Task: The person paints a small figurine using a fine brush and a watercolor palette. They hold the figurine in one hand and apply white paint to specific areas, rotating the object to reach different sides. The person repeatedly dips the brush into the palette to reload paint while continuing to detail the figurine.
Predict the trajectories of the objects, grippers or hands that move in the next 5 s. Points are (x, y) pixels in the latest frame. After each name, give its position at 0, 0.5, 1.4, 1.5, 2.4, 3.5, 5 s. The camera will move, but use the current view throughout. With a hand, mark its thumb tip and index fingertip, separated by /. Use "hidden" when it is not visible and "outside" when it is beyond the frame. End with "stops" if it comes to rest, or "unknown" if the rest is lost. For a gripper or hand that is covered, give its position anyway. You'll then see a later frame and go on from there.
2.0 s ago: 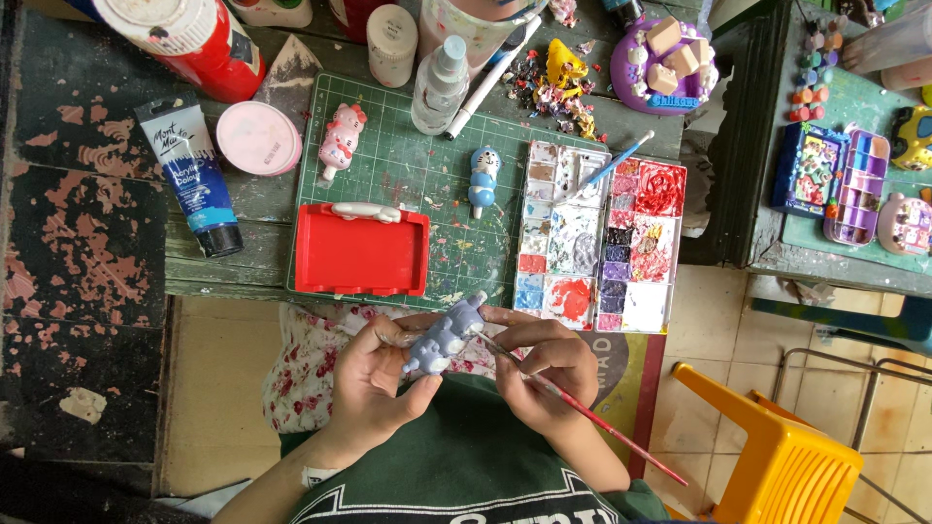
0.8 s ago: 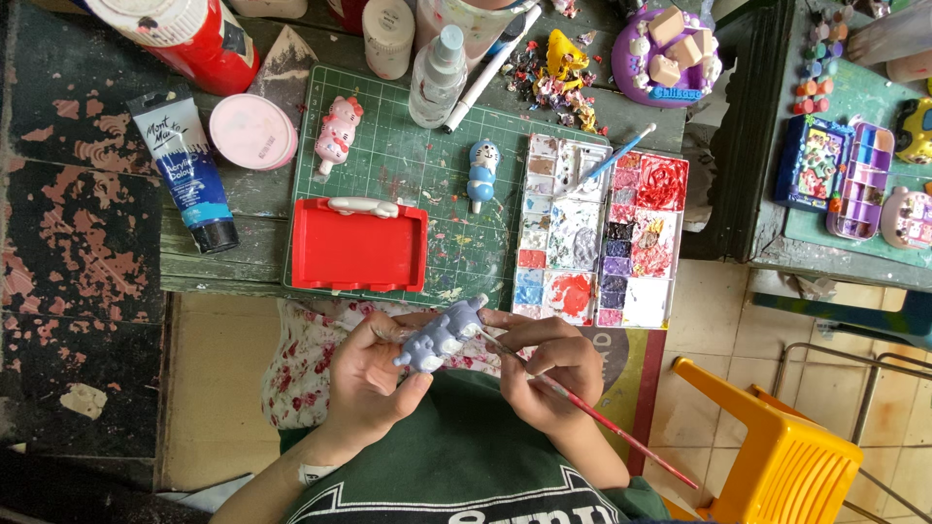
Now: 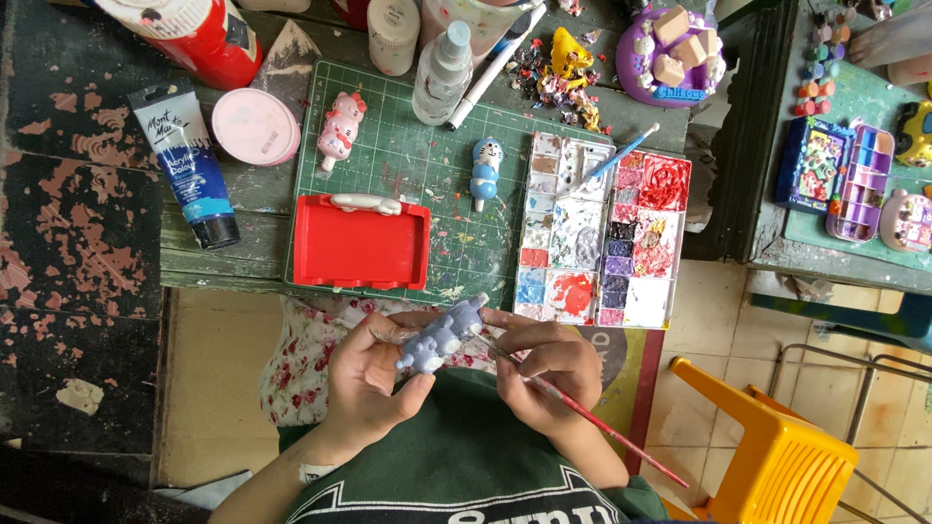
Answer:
lavender and white figurine: (443, 335) (443, 335) (419, 329) (421, 332) (433, 343) stops
red-handled fine paintbrush: (582, 410) (585, 410) (620, 376) (607, 372) (618, 372) (620, 378) (629, 370)
left hand: (429, 377)/(413, 343) (431, 377)/(414, 341) (384, 328)/(393, 312) (390, 327)/(397, 314) (419, 340)/(419, 326) stops
right hand: (503, 353)/(526, 359) (504, 350)/(526, 355) (532, 349)/(550, 341) (524, 358)/(538, 350) (507, 378)/(518, 365) (502, 374)/(519, 364) (523, 362)/(530, 359)

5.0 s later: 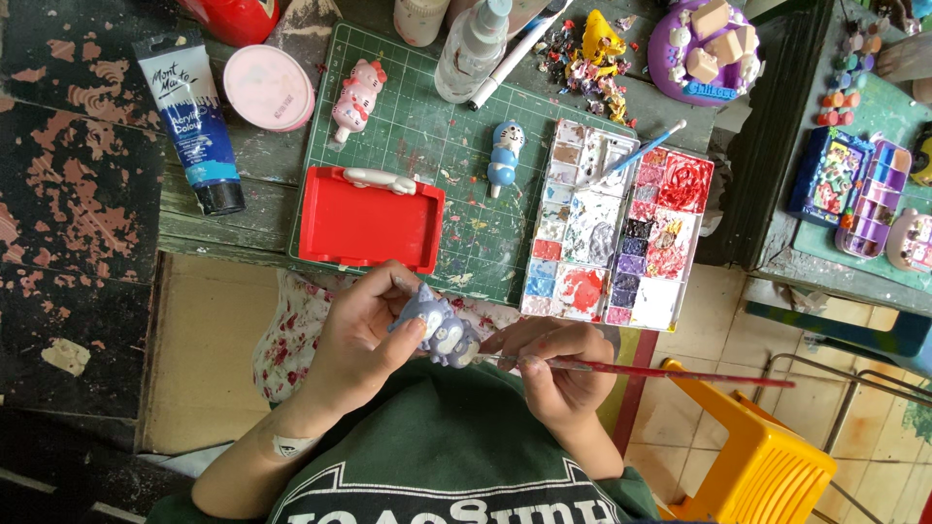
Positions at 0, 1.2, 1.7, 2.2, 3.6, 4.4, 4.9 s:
lavender and white figurine: (438, 329) (438, 333) (436, 333) (436, 331) (448, 295) (444, 315) (444, 314)
red-handled fine paintbrush: (635, 371) (630, 365) (629, 373) (627, 376) (578, 363) (575, 380) (576, 378)
left hand: (424, 325)/(424, 306) (423, 328)/(425, 312) (420, 329)/(423, 311) (420, 326)/(421, 309) (465, 333)/(435, 270) (468, 337)/(425, 289) (470, 337)/(425, 289)
right hand: (528, 355)/(535, 352) (520, 352)/(531, 348) (522, 364)/(530, 359) (515, 361)/(526, 357) (499, 326)/(517, 320) (486, 344)/(508, 337) (487, 342)/(509, 336)

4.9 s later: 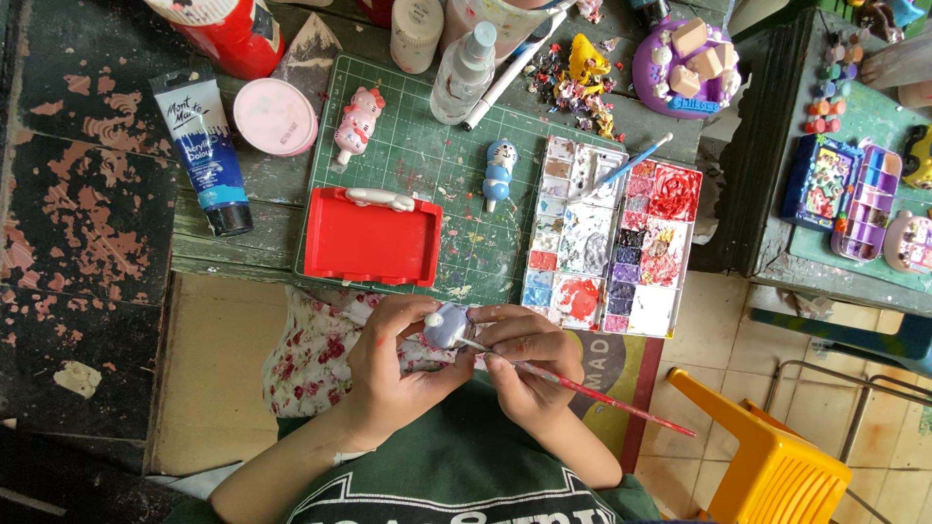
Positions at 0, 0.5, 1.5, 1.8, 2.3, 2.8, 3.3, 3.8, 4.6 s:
lavender and white figurine: (446, 326) (446, 326) (436, 289) (434, 280) (463, 286) (470, 289) (490, 307) stops
red-handled fine paintbrush: (575, 386) (578, 385) (568, 310) (551, 299) (575, 300) (579, 293) (596, 353) (607, 372) (605, 373)
left hand: (471, 348)/(426, 302) (473, 347)/(427, 301) (462, 326)/(423, 268) (460, 312)/(417, 253) (426, 293)/(435, 261) (417, 288)/(436, 288) (447, 323)/(437, 321) (452, 330)/(432, 328) (454, 338)/(432, 335)
right hand: (487, 352)/(509, 346) (491, 350)/(515, 343) (528, 295)/(527, 296) (525, 280)/(514, 281) (547, 283)/(538, 286) (544, 276)/(537, 281) (527, 336)/(535, 334) (527, 341)/(538, 336) (521, 345)/(536, 342)

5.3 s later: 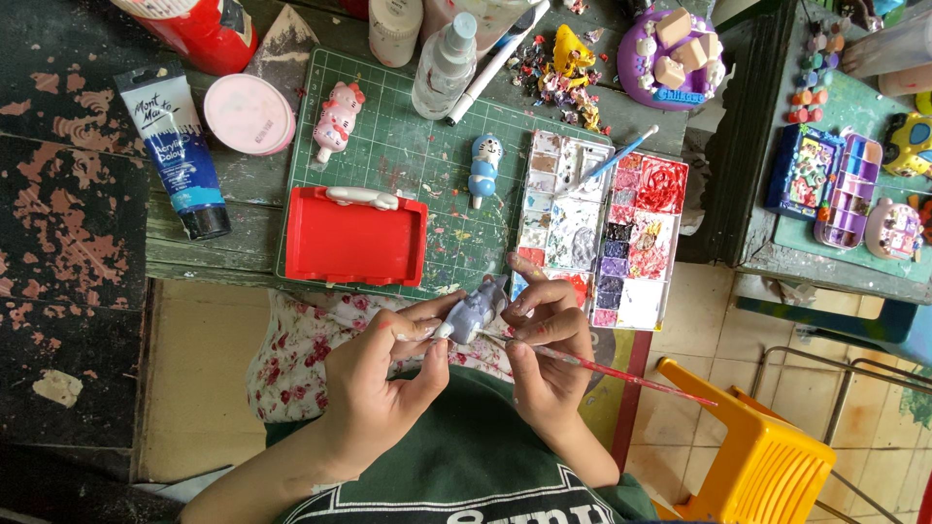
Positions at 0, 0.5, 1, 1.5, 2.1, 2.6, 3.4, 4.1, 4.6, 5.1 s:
right hand: (512, 339)/(526, 337) (513, 338)/(528, 337) (513, 336)/(529, 336) (516, 341)/(529, 338) (504, 357)/(516, 347) (506, 351)/(522, 343) (504, 357)/(519, 346) (516, 343)/(529, 338) (498, 347)/(515, 341) (497, 349)/(513, 343)

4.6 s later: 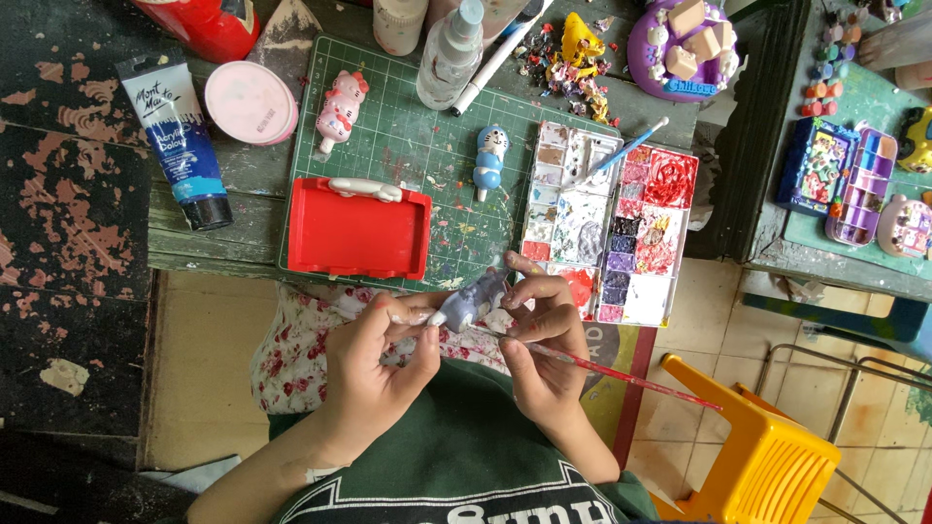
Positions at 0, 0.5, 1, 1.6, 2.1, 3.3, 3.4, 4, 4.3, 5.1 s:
lavender and white figurine: (469, 301) (471, 304) (471, 305) (458, 261) (456, 267) (437, 302) (438, 305) (430, 305) (430, 297) (444, 325)
red-handled fine paintbrush: (597, 367) (597, 369) (599, 369) (579, 295) (566, 247) (598, 334) (601, 337) (589, 328) (544, 280) (558, 320)
left hand: (435, 328)/(419, 323) (438, 331)/(424, 321) (438, 333)/(422, 322) (412, 286)/(412, 287) (445, 318)/(422, 246) (458, 359)/(412, 232) (455, 367)/(415, 234) (434, 365)/(408, 260) (445, 352)/(397, 250) (447, 385)/(424, 257)
right hand: (502, 342)/(518, 336) (501, 344)/(517, 338) (503, 338)/(523, 334) (537, 282)/(536, 289) (526, 250)/(522, 255) (514, 332)/(525, 327) (514, 337)/(528, 331) (508, 327)/(519, 325) (516, 267)/(505, 260) (474, 288)/(485, 277)

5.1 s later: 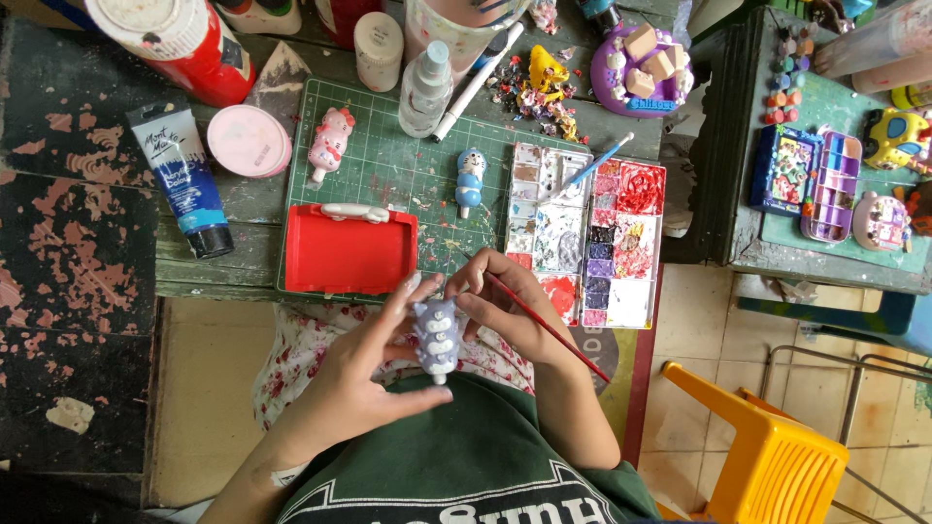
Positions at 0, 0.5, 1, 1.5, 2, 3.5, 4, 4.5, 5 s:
lavender and white figurine: (437, 336) (409, 360) (360, 340) (390, 347) (431, 341) (449, 342) stops
red-handled fine paintbrush: (546, 326) (551, 348) (602, 269) (594, 266) (595, 337) (611, 374) stops
left hand: (443, 394)/(414, 272) (401, 424)/(401, 306) (321, 400)/(367, 288) (362, 411)/(396, 293) (427, 414)/(415, 298) (447, 419)/(434, 294) stops
right hand: (464, 300)/(475, 289) (492, 304)/(483, 293) (534, 253)/(542, 246) (530, 251)/(537, 241) (513, 350)/(515, 343) (509, 375)/(508, 366) (509, 372)/(510, 363) (513, 372)/(514, 358) (511, 379)/(511, 370)

